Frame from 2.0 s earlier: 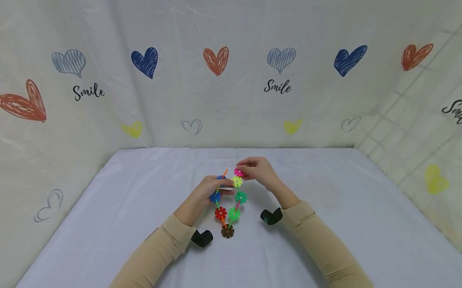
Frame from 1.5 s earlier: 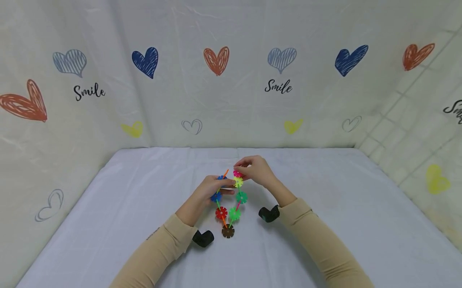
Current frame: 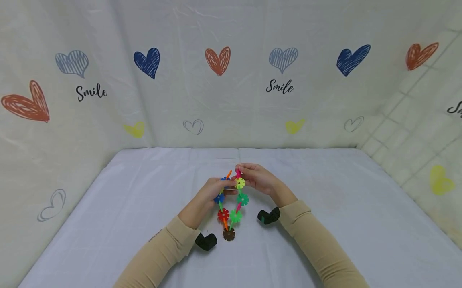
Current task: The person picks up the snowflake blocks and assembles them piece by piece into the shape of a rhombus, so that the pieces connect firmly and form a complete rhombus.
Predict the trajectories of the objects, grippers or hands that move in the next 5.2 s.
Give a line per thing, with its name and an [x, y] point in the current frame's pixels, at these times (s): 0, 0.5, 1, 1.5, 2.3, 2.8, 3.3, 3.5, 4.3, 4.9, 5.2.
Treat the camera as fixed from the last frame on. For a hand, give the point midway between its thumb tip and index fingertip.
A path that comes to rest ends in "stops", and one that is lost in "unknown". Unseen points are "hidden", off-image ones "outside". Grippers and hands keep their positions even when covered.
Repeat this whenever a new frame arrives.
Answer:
right hand: [243, 170] [241, 171] [243, 169] [244, 170] [245, 168] [246, 166] [245, 170] [245, 172] [268, 170] [309, 211] [311, 213]

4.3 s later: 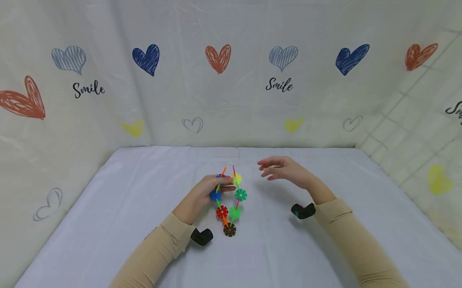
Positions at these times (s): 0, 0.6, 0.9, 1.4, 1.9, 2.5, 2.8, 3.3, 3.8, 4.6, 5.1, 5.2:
pink snowflake block: hidden [301, 210] [300, 210] [297, 210] [289, 197] [251, 163] [241, 166] [234, 167] stops
right hand: [268, 169] [308, 209] [310, 212] [303, 211] [294, 195] [257, 160] [246, 159] [238, 161] [237, 162] stops

